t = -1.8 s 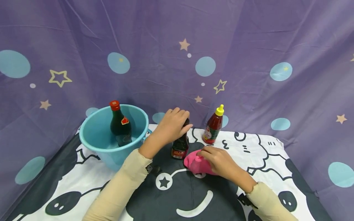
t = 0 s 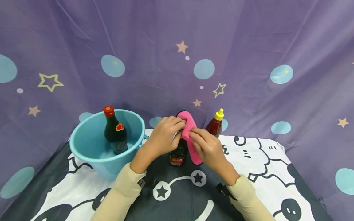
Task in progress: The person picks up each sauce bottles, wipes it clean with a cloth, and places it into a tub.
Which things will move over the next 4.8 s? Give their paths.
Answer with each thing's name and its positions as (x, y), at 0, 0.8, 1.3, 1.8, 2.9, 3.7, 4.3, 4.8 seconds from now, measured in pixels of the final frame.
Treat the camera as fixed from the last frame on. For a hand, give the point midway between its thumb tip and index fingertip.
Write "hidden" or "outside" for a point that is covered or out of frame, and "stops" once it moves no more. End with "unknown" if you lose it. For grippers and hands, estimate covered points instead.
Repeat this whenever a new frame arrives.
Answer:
pink cloth: (190, 134) (191, 139) (191, 141) (191, 143) (197, 150) (198, 152) (200, 158) (202, 144)
right hand: (185, 136) (179, 150) (181, 154) (181, 156) (185, 164) (187, 169) (197, 148) (205, 128)

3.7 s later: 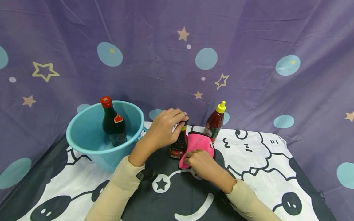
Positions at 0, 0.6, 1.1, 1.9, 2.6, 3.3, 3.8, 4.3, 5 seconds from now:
pink cloth: (198, 146) (200, 153) (203, 138) (197, 134) (192, 125) (194, 125) (193, 130) (193, 133) (195, 137)
right hand: (187, 163) (197, 142) (206, 122) (197, 121) (182, 128) (180, 136) (178, 142) (178, 145) (177, 151)

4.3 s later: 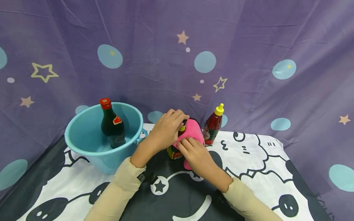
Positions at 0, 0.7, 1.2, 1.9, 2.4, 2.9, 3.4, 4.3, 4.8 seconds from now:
dark sauce bottle with black cap: (173, 150) (173, 148) (177, 145) stops
pink cloth: (191, 134) (193, 138) (196, 144) (198, 148) (198, 145) (191, 133) (189, 132) (190, 126) (189, 131)
right hand: (177, 146) (176, 153) (178, 159) (181, 164) (197, 133) (193, 123) (185, 128) (182, 134) (181, 140)

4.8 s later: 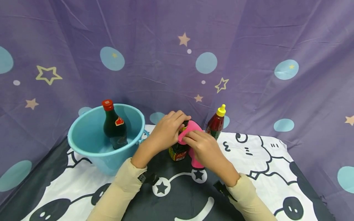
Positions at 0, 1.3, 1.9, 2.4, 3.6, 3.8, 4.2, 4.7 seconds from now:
pink cloth: (191, 132) (194, 138) (195, 140) (198, 145) (200, 147) (196, 159) (202, 145) (191, 132)
right hand: (183, 141) (183, 152) (182, 156) (182, 159) (187, 161) (193, 151) (204, 129) (190, 124)

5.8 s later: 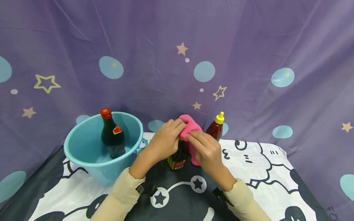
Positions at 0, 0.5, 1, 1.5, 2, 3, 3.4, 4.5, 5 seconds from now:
pink cloth: (190, 130) (190, 131) (190, 132) (190, 135) (191, 136) (190, 143) (191, 144) (196, 147) (196, 147)
right hand: (186, 136) (186, 138) (186, 140) (184, 143) (183, 145) (182, 154) (182, 156) (184, 161) (184, 162)

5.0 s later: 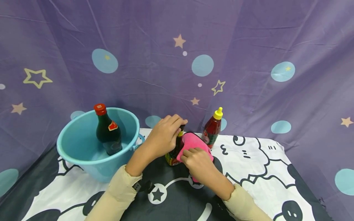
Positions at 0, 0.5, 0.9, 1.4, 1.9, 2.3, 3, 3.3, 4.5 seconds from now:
pink cloth: (194, 144) (195, 146) (196, 148) (197, 151) (193, 164) (195, 162) (203, 156) (204, 154) (195, 137)
right hand: (182, 159) (181, 161) (181, 165) (181, 168) (187, 158) (190, 152) (196, 140) (198, 138) (196, 121)

